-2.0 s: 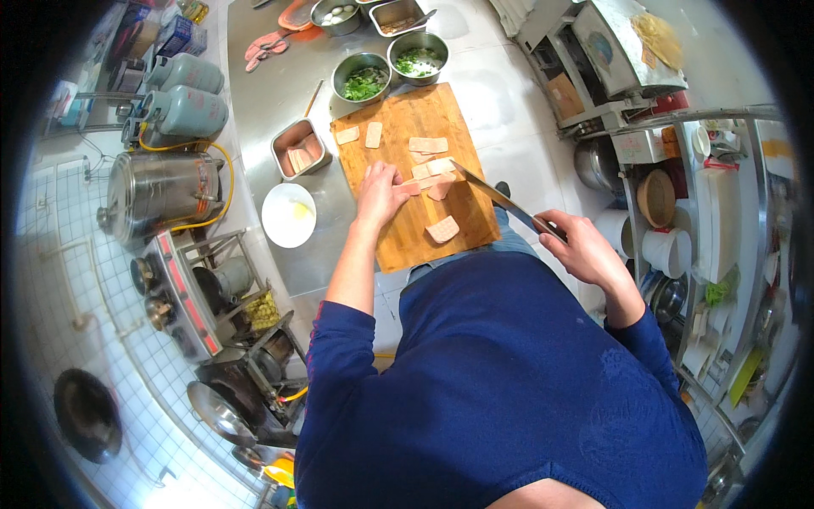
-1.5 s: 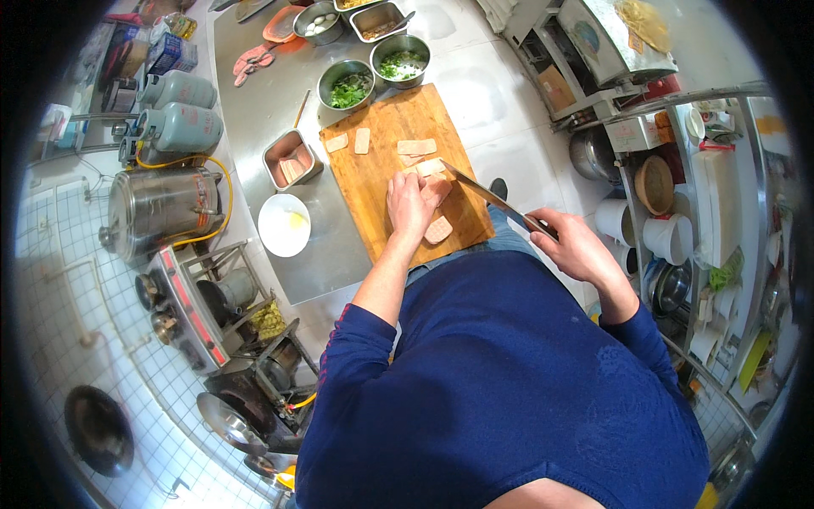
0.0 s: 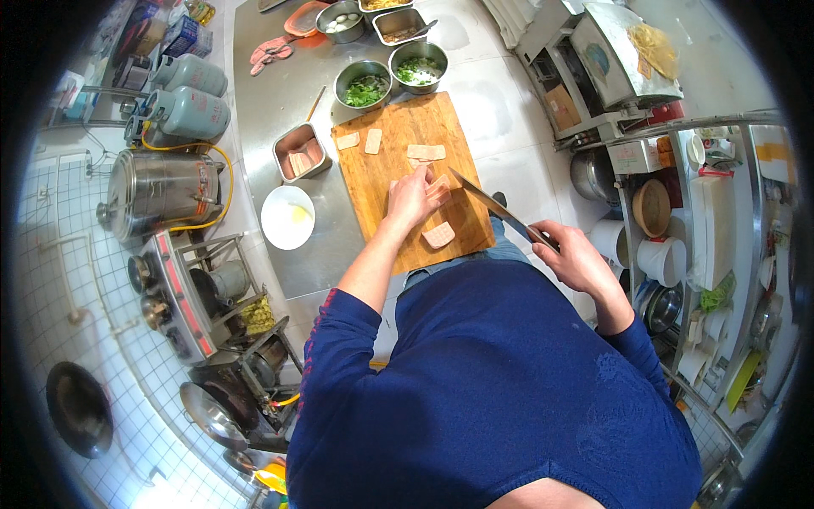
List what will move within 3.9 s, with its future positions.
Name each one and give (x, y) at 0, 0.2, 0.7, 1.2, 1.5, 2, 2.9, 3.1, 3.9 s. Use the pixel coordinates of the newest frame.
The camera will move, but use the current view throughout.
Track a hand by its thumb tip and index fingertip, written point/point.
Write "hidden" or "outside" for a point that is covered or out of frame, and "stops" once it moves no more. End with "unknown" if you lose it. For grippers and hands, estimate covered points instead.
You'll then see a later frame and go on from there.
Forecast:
cleaver with dark handle: (501, 211) (501, 211) (503, 213) (503, 208) (504, 207) (502, 209) (484, 179) (476, 180) (474, 178)
stack of luncheon meat slices: (434, 186) (429, 166) (431, 161) (437, 170) (383, 147) (302, 156) (297, 166) stops
block of luncheon meat: (439, 235) (439, 235) (439, 235) (439, 235) (439, 235) (439, 235) (438, 218) (432, 213) (408, 222)
left hand: (446, 200)/(428, 182) (432, 181)/(425, 155) (432, 177)/(425, 150) (440, 180)/(430, 164) (399, 163)/(380, 148) (290, 143)/(283, 144) (441, 230)/(432, 209) (452, 227)/(408, 214) (427, 224)/(388, 222)
right hand: (534, 247)/(534, 236) (535, 247)/(535, 238) (536, 248)/(536, 237) (541, 241)/(539, 230) (544, 241)/(542, 231) (543, 243)/(541, 229) (526, 194)/(528, 191) (512, 188)/(512, 185) (517, 188)/(512, 179)

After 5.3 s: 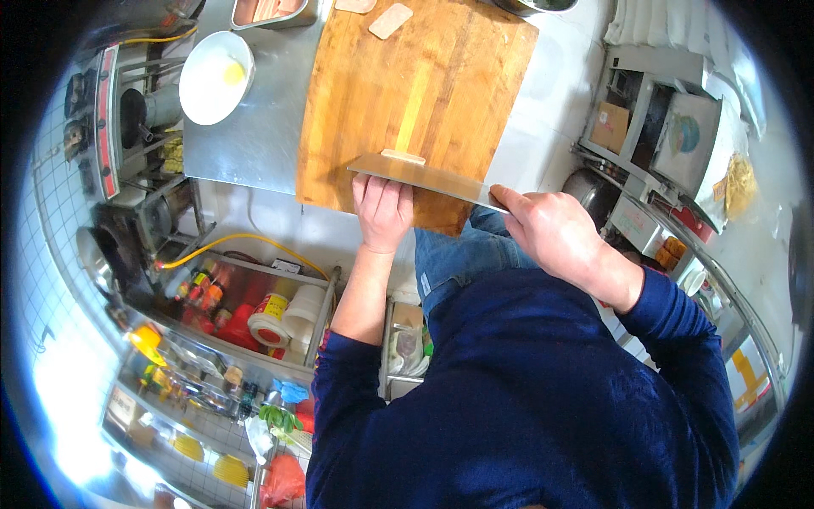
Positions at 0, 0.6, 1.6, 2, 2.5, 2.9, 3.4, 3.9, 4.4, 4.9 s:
cleaver with dark handle: (439, 182) (429, 175) (438, 187) (429, 181) (443, 162) (439, 189) (435, 185) (424, 177) (460, 115) (450, 181)
left hand: (403, 180)/(401, 167) (408, 183)/(406, 175) (406, 186)/(403, 172) (406, 184)/(403, 174) (411, 183)/(406, 176) (406, 185)/(402, 173) (405, 187)/(402, 177) (409, 184)/(403, 178) (347, 189)/(330, 179) (414, 178)/(406, 172)
right hand: (510, 218)/(503, 196) (495, 205)/(491, 190) (514, 217)/(503, 198) (497, 207)/(502, 200) (502, 193)/(498, 183) (514, 215)/(506, 198) (511, 214)/(503, 197) (483, 199)/(487, 194) (520, 165)/(517, 156) (509, 207)/(500, 188)

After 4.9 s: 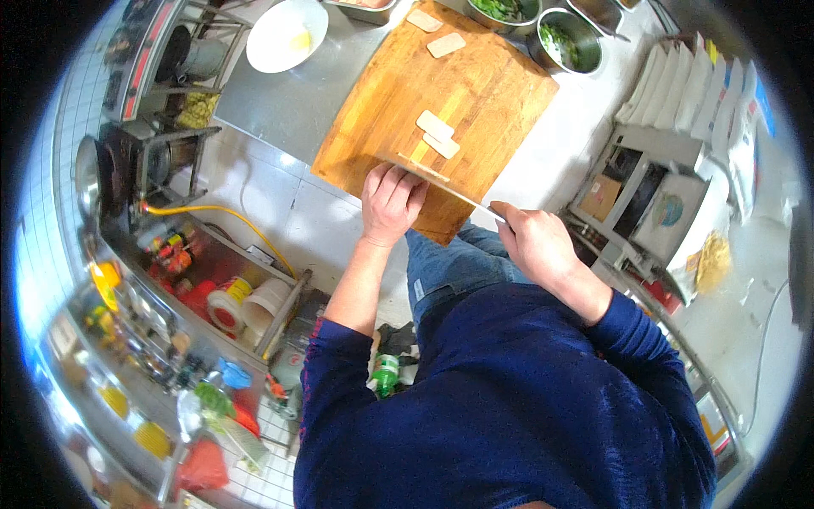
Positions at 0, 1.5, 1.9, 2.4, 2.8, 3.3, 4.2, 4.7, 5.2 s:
cleaver with dark handle: (454, 192) (430, 193) (453, 176) (485, 193) (514, 232) (506, 206) (480, 199) (442, 201) (439, 205)
left hand: (421, 184)/(417, 176) (417, 194)/(412, 183) (423, 195)/(413, 178) (388, 170)/(372, 147) (485, 211)/(476, 209) (420, 137)/(417, 112) (412, 182)/(389, 152) (411, 193)/(408, 179) (408, 196)/(407, 180)
right hand: (500, 226)/(496, 209) (485, 225)/(484, 215) (502, 218)/(497, 208) (544, 226)/(538, 188) (568, 244)/(556, 217) (553, 236)/(553, 220) (516, 240)/(513, 225) (495, 243)/(490, 218) (496, 249)/(490, 218)

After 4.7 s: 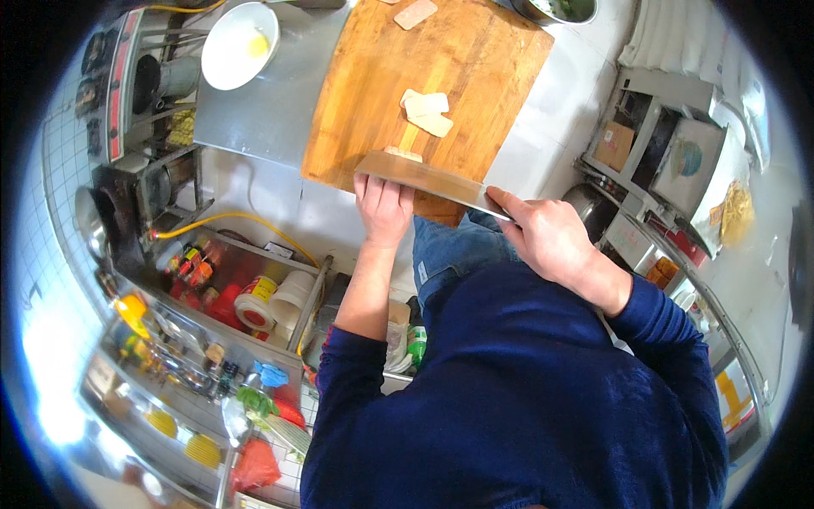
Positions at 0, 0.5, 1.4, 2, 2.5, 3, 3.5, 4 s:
cleaver with dark handle: (443, 185) (440, 188) (431, 170) (440, 191) (424, 180) (440, 194) (433, 186) (427, 179)
right hand: (505, 222)/(497, 195) (507, 229)/(496, 195) (491, 204)/(480, 180) (510, 222)/(499, 195) (483, 207)/(483, 188) (512, 222)/(498, 195) (499, 215)/(494, 193) (487, 205)/(479, 184)

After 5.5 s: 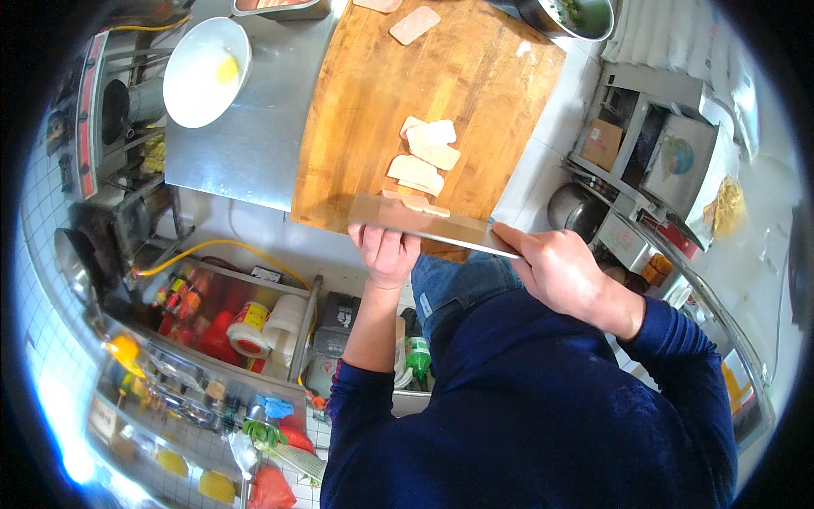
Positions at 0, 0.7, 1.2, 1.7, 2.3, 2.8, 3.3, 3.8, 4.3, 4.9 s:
cleaver with dark handle: (445, 229) (429, 222) (442, 211) (444, 231) (420, 216) (443, 232) (439, 230) (416, 217) (445, 240) (436, 233)
right hand: (515, 258)/(501, 229) (499, 251)/(497, 235) (498, 244)/(487, 219) (514, 261)/(509, 241) (492, 244)/(480, 221) (517, 262)/(504, 235) (508, 261)/(504, 241) (486, 245)/(473, 219) (514, 271)/(504, 242) (505, 266)/(499, 240)

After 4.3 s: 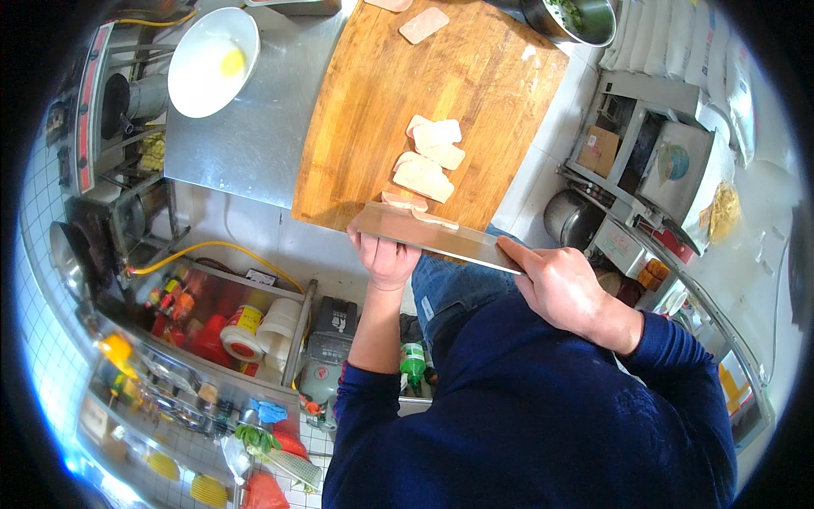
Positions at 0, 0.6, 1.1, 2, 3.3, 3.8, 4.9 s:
cleaver with dark handle: (448, 241) (439, 233) (416, 217) (485, 222) (562, 206) (530, 165) (529, 159)
left hand: (410, 217)/(398, 211) (412, 216)/(399, 208) (416, 216)/(401, 211) (415, 213)/(406, 190) (433, 137)/(411, 123) (419, 140)/(412, 123) (423, 147)/(420, 127)
right hand: (516, 272)/(506, 242) (507, 266)/(501, 241) (492, 251)/(479, 225) (537, 235)/(526, 197) (575, 234)/(575, 217) (552, 217)/(551, 211) (551, 213)/(552, 203)

